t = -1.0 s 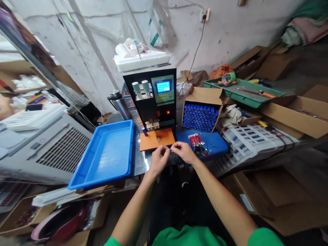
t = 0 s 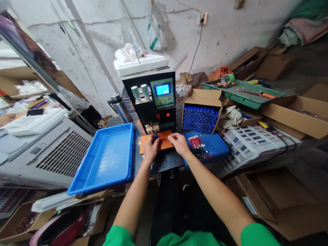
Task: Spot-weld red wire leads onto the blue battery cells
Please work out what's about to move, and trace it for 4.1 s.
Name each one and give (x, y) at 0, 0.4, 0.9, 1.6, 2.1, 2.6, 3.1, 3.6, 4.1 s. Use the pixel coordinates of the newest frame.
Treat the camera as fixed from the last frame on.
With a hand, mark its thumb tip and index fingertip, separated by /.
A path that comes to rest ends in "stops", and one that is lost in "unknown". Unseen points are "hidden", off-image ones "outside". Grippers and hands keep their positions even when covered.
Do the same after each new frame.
thin wire lead: (166, 138) (157, 135) (156, 134) (156, 134) (157, 137) hidden hidden hidden hidden
left hand: (159, 138)/(159, 136) (158, 139)/(158, 135) (157, 138)/(158, 135) (158, 138)/(158, 134) (158, 138)/(158, 136) (151, 142)/(152, 140) (155, 145)/(157, 146) (157, 145)/(157, 145) (161, 146)/(160, 137)
right hand: (168, 136)/(169, 138) (158, 133)/(158, 135) (157, 133)/(157, 135) (156, 133)/(157, 136) (159, 136)/(161, 139) (161, 136)/(164, 140) (161, 137)/(163, 141) (159, 141)/(160, 142) (164, 132)/(165, 136)

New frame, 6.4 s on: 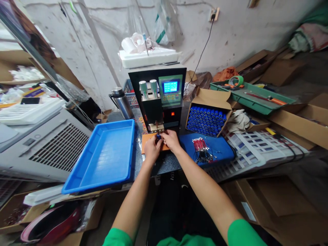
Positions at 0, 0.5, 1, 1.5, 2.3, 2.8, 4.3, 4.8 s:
blue battery cell: (158, 137) (158, 138) (158, 137) (164, 142) (225, 113) hidden hidden hidden
left hand: (161, 139)/(160, 137) (161, 139)/(160, 138) (162, 139)/(161, 137) (163, 142)/(164, 139) (179, 177)/(183, 175) (176, 182)/(179, 179) unknown

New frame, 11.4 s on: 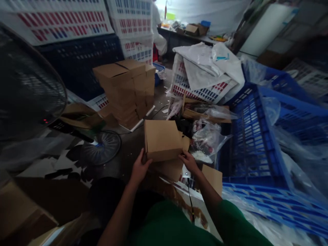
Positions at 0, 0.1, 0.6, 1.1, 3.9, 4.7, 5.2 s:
flat brown cardboard box with liner sheet: hidden hidden hidden hidden (21, 224) (19, 225) (9, 232)
left hand: (152, 158)/(144, 147) (153, 158)/(145, 144) (152, 154)/(145, 138) (151, 155)/(150, 138) (19, 229)/(38, 212) (7, 240)/(19, 231) (9, 230)/(13, 234)
right hand: (179, 155)/(178, 150) (179, 153)/(178, 149) (176, 153)/(178, 140) (175, 153)/(175, 137) (42, 223)/(43, 218) (43, 222)/(42, 219) (42, 225)/(43, 217)

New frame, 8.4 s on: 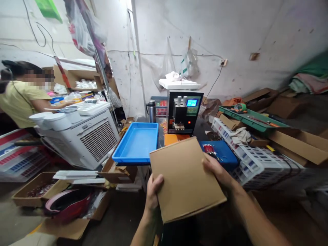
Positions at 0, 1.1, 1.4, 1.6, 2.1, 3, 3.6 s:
flat brown cardboard box with liner sheet: (186, 179) (140, 142) (144, 141) (145, 140) (144, 142) (143, 146) (143, 143)
left hand: (163, 176)/(164, 170) (137, 142)/(135, 145) (141, 142)/(141, 142) (143, 139)/(145, 139) unknown
right hand: (202, 160)/(194, 153) (146, 166)/(145, 170) (149, 167)/(147, 168) (147, 167)/(146, 167) (149, 170)/(145, 172) (150, 137)/(149, 124) (150, 130)/(154, 134)

